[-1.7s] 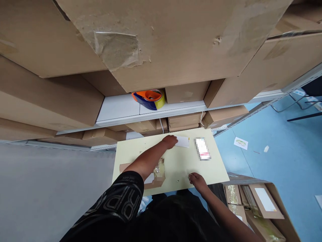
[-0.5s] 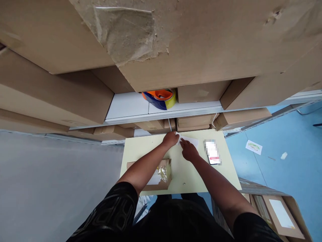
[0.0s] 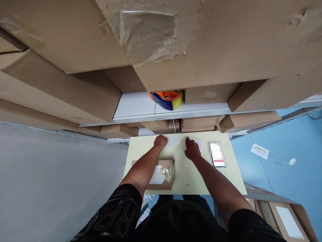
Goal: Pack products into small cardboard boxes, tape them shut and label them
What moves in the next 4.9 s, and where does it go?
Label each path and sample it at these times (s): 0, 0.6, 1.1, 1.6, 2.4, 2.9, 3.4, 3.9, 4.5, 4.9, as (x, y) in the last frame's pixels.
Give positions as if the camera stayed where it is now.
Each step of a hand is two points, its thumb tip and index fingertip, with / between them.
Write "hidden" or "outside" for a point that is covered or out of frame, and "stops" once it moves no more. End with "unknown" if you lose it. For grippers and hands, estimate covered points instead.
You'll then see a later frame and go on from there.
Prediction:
white shipping label: (173, 140) (177, 146) (137, 175) (132, 185) (140, 190) (142, 190) (142, 186) (129, 186) (132, 192) (141, 189)
left hand: (168, 139)/(167, 141) (148, 152)/(162, 154) (112, 201)/(123, 192) (107, 211)/(115, 205) (117, 214)/(121, 210) (120, 212)/(123, 209) (128, 202)/(129, 203) (131, 197)/(132, 199) (120, 198)/(120, 200) (86, 208)/(91, 208)
right hand: (189, 149)/(186, 139) (170, 152)/(168, 154) (125, 188)/(132, 187) (121, 199)/(128, 198) (127, 204)/(134, 202) (128, 204)/(134, 204) (131, 200)/(137, 200) (131, 198)/(135, 190) (142, 184)/(144, 187) (145, 178)/(147, 181)

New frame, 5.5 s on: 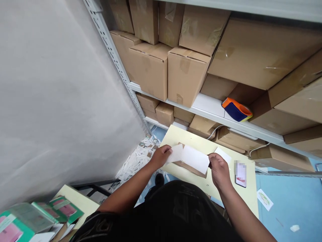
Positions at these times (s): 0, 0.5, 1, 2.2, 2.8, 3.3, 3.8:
white shipping label: (195, 159) (204, 147) (194, 157) (190, 157) stops
left hand: (171, 150)/(172, 152) (163, 148)/(163, 151) (186, 152)/(183, 157) (178, 156)/(175, 147) (177, 158)/(176, 149) stops
right hand: (209, 156)/(208, 159) (212, 158)/(209, 158) (201, 168)/(198, 165) (206, 167)/(210, 162) (202, 168)/(203, 163) stops

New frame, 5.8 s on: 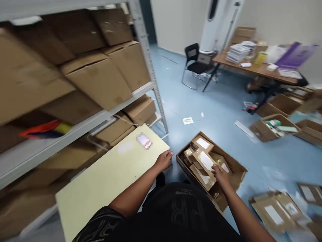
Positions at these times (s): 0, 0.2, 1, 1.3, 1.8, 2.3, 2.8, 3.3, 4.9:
left hand: (172, 153)/(173, 154) (158, 162)/(161, 162) outside outside outside unknown

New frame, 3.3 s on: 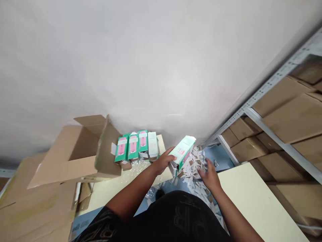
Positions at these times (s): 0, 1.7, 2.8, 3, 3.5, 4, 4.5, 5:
green and white product box: (182, 152) (267, 204) (278, 205) (280, 208) (278, 203) (293, 197) stops
pink bottle: hidden hidden (274, 205) (274, 207) (313, 201) (316, 212) outside outside
left hand: (175, 159)/(177, 148) (269, 203)/(279, 203) (276, 211)/(272, 203) (272, 212)/(272, 203) (307, 198)/(314, 192) (321, 194)/(320, 191) outside outside
right hand: (199, 168)/(202, 160) (257, 209)/(266, 200) (279, 216)/(278, 206) (268, 211)/(275, 204) (270, 203)/(280, 201) outside/(303, 214) outside outside

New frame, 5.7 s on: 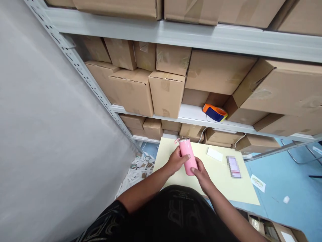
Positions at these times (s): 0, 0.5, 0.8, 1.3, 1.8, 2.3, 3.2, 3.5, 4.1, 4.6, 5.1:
green and white product box: (187, 144) (187, 144) (187, 144) (187, 144) (187, 144) (187, 150) (189, 157) (190, 158) (189, 156) (189, 159) (189, 159)
pink bottle: (188, 157) (185, 155) (183, 156) (192, 167) (222, 177) (223, 175) (192, 156) (191, 158) hidden hidden hidden
left hand: (190, 155)/(188, 148) (187, 152)/(185, 146) (186, 153)/(183, 145) (194, 169)/(197, 161) (184, 133)/(181, 136) (186, 138)/(185, 141) (184, 160)/(183, 163) (184, 161)/(183, 162) (186, 159)/(188, 146) (186, 161)/(188, 158) (186, 164)/(188, 160)
right hand: (191, 167)/(191, 158) (185, 167)/(189, 155) (191, 162)/(191, 154) (196, 156)/(196, 150) (224, 170)/(227, 164) (225, 167)/(228, 162) (191, 158)/(195, 151) (189, 163)/(191, 155) (191, 162)/(192, 158) (192, 163)/(192, 155) (192, 166)/(191, 158)

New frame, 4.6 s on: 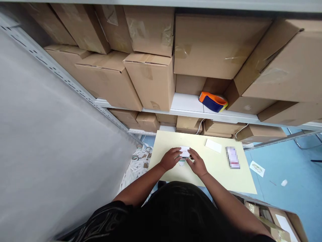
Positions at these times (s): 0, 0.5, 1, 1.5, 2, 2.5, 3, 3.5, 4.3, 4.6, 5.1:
green and white product box: (184, 154) (184, 154) (182, 154) (166, 138) (167, 138) (167, 138) (167, 138) (167, 138) hidden hidden hidden
orange and blue tape dispenser: (213, 102) (213, 102) (213, 102) (213, 102) (210, 102) (206, 137) (204, 158) (210, 161) hidden hidden hidden
left hand: (181, 157)/(183, 154) (181, 160)/(183, 155) (181, 165)/(179, 151) (166, 145)/(165, 136) (154, 164)/(155, 161) (154, 163)/(157, 160) (163, 176)/(165, 172) (165, 205)/(165, 199) outside outside unknown
right hand: (187, 159)/(187, 150) (187, 161)/(186, 153) (185, 165)/(185, 153) (167, 149)/(169, 138) (213, 107)/(218, 101) (206, 147)/(210, 142) (205, 164)/(204, 159) (197, 176)/(193, 171) outside outside outside

